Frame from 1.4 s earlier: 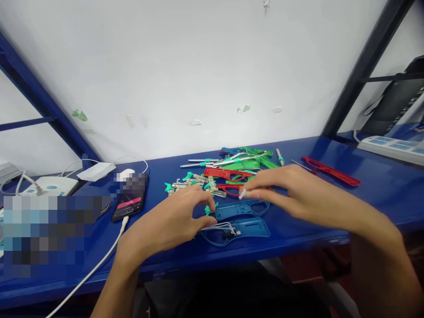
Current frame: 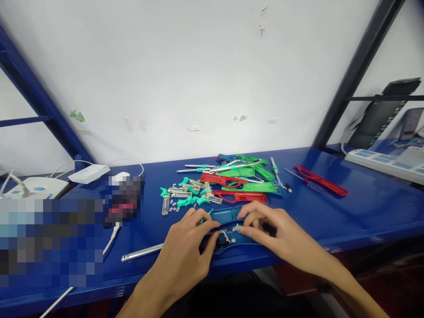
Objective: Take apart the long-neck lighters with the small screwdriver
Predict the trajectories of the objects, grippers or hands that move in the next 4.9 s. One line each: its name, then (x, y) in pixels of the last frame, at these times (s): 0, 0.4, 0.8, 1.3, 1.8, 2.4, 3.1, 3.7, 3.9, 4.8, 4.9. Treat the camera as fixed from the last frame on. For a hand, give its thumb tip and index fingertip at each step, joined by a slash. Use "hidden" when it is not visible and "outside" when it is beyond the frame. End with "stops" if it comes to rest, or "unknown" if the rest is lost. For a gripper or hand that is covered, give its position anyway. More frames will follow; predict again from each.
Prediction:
clear lighter fuel tank: (239, 229) (232, 224) (231, 227) (232, 224) (233, 225) (233, 224) (235, 220) stops
metal lighter neck with green collar and wired igniter: (156, 249) (152, 250) (151, 249) (181, 237) (181, 239) (179, 240) (179, 241) stops
left hand: (216, 232)/(224, 229) (215, 228)/(222, 234) (210, 226)/(220, 230) (199, 225)/(205, 229) (198, 228)/(203, 235) (207, 231)/(212, 227) (209, 224)/(219, 224) (209, 228)/(223, 219) stops
right hand: (240, 229)/(238, 221) (234, 226)/(236, 226) (231, 228)/(231, 230) (233, 226)/(230, 229) (233, 226)/(230, 229) (232, 226)/(230, 229) (235, 220)/(232, 224) (237, 220)/(230, 225) (238, 220)/(232, 226) stops

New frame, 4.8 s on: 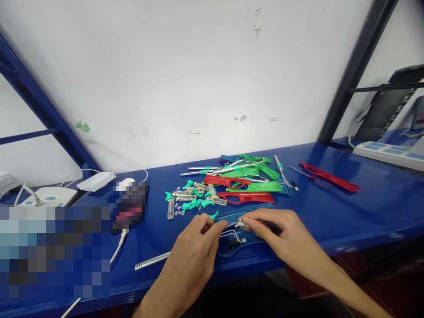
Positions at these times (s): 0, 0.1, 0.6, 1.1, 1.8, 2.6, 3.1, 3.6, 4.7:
clear lighter fuel tank: (242, 224) (243, 224) (241, 227) (239, 232) (237, 234) (236, 234) (236, 233) (235, 235) (238, 223)
metal lighter neck with green collar and wired igniter: (187, 247) (187, 247) (185, 250) (184, 252) (182, 255) (181, 257) (181, 255) (180, 258) (190, 248)
left hand: (216, 234)/(230, 223) (216, 234)/(230, 223) (220, 233)/(229, 230) (220, 234)/(230, 231) (222, 239)/(230, 237) (220, 240)/(231, 242) (221, 239)/(232, 234) (223, 238)/(230, 238) (209, 260)/(213, 235)
right hand: (245, 220)/(240, 230) (244, 219)/(240, 229) (243, 225)/(236, 232) (242, 230)/(231, 230) (242, 233)/(230, 234) (242, 237)/(227, 232) (244, 237)/(229, 232) (245, 238)/(231, 233) (238, 210)/(234, 212)

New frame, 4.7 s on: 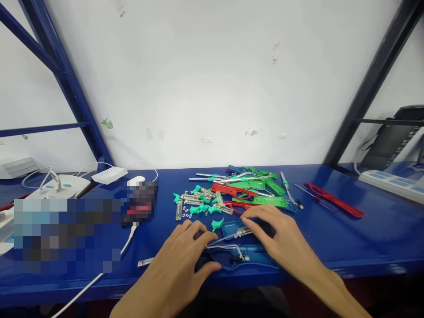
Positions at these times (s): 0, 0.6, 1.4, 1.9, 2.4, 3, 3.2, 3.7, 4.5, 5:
clear lighter fuel tank: (244, 231) (249, 223) stops
metal lighter neck with green collar and wired igniter: (195, 250) (200, 242) (200, 242) (200, 242) (200, 242) (200, 242) (200, 242) (200, 242) (200, 242) (206, 234)
blue lighter shell half: (246, 256) (246, 256) (246, 256) (246, 256) (246, 256) (246, 256) (246, 256) (246, 256) (246, 256) (240, 244)
green plastic trigger: hidden hidden hidden hidden hidden hidden hidden (202, 191) (198, 231) (203, 240)
left hand: (214, 263)/(220, 240) (201, 224)/(208, 221) (194, 217)/(196, 217) (201, 220)/(203, 221) (201, 221)/(204, 226) (168, 206)/(171, 214) (167, 207)/(169, 216) (170, 209)/(172, 218) (197, 235)/(194, 252) (211, 238)/(210, 236)
right hand: (246, 219)/(241, 220) (217, 210)/(211, 208) (271, 188)/(268, 186) (309, 201)/(303, 200) (304, 202)/(300, 200) (222, 195)/(218, 189) (200, 190)/(197, 185) (204, 192)/(205, 193) (252, 224)/(249, 225) (245, 245)/(244, 245)

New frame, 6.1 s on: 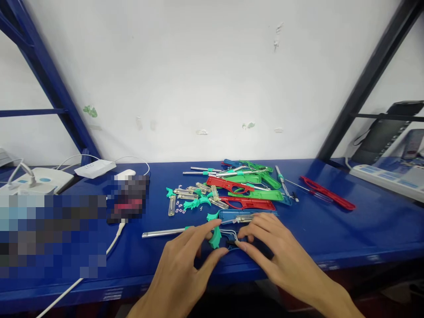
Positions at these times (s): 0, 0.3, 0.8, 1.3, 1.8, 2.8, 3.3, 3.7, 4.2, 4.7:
blue lighter shell half: (238, 243) (239, 244) (239, 255) stops
green plastic trigger: (215, 238) (206, 229) (164, 202) (163, 206) (170, 206) (218, 244) (216, 240) (217, 238) (214, 234) (212, 238)
left hand: (219, 243)/(220, 219) (210, 231)/(209, 213) (168, 205)/(163, 190) (165, 208)/(164, 194) (172, 210)/(173, 201) (219, 247)/(225, 246) (218, 239)/(221, 248) (218, 239)/(224, 243) (215, 237)/(213, 223) (219, 239)/(210, 246)
right hand: (241, 241)/(241, 244) (244, 241)/(241, 244) (235, 225)/(232, 224) (192, 206)/(192, 201) (196, 192)/(193, 190) (234, 244)/(245, 246) (233, 234)/(237, 246) (229, 226)/(232, 238) (232, 224)/(235, 233) (233, 223)/(235, 233)

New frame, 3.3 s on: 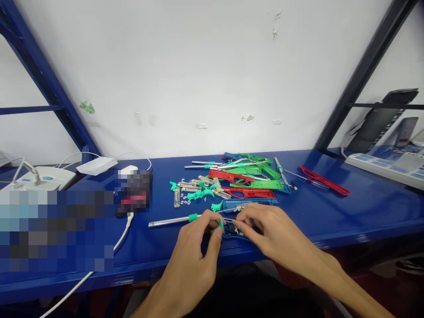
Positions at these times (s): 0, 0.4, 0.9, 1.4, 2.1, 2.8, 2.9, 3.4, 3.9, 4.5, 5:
metal lighter neck with green collar and wired igniter: (193, 217) (192, 216) (199, 214) (196, 218) (195, 217) (196, 217) (195, 217) (198, 219) (193, 220) (192, 221) (189, 226)
green plastic trigger: (222, 226) (222, 225) (219, 221) (217, 225) (220, 222) (216, 219) (219, 220) (222, 223) (225, 227) (221, 223) (223, 222)
left hand: (224, 225)/(226, 233) (224, 225)/(229, 229) (220, 223)/(218, 211) (224, 225)/(216, 232) (221, 218)/(213, 227) (223, 219)/(223, 222) (225, 220)/(222, 231) (219, 217)/(217, 248) (224, 217)/(217, 252) (225, 224)/(218, 245) (225, 219)/(219, 237)
right hand: (237, 221)/(241, 231) (233, 213)/(236, 224) (235, 211)/(238, 219) (236, 211)/(239, 220) (235, 221)/(236, 229) (238, 217)/(234, 212) (239, 217)/(235, 210) (240, 219)/(237, 215) (237, 226)/(235, 223) (237, 229)/(235, 226) (237, 229)/(235, 228)

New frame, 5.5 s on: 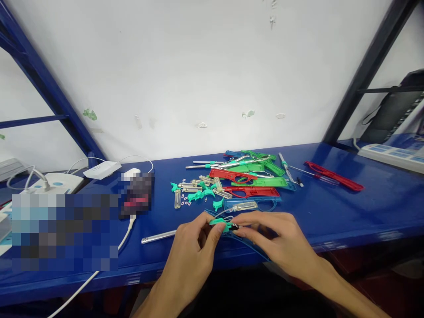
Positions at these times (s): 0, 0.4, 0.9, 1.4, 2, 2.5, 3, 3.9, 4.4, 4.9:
metal lighter neck with green collar and wired igniter: (184, 231) (183, 230) (182, 232) (182, 233) (183, 232) (182, 229) (183, 229) (185, 227) (194, 224) (190, 214)
left hand: (224, 221)/(217, 243) (226, 223)/(224, 235) (227, 224)/(224, 242) (224, 226)/(222, 244) (225, 222)/(226, 241) (224, 224)/(226, 242) (222, 223)/(224, 244) (228, 226)/(229, 234) (196, 222)/(204, 217) (192, 214)/(204, 209)

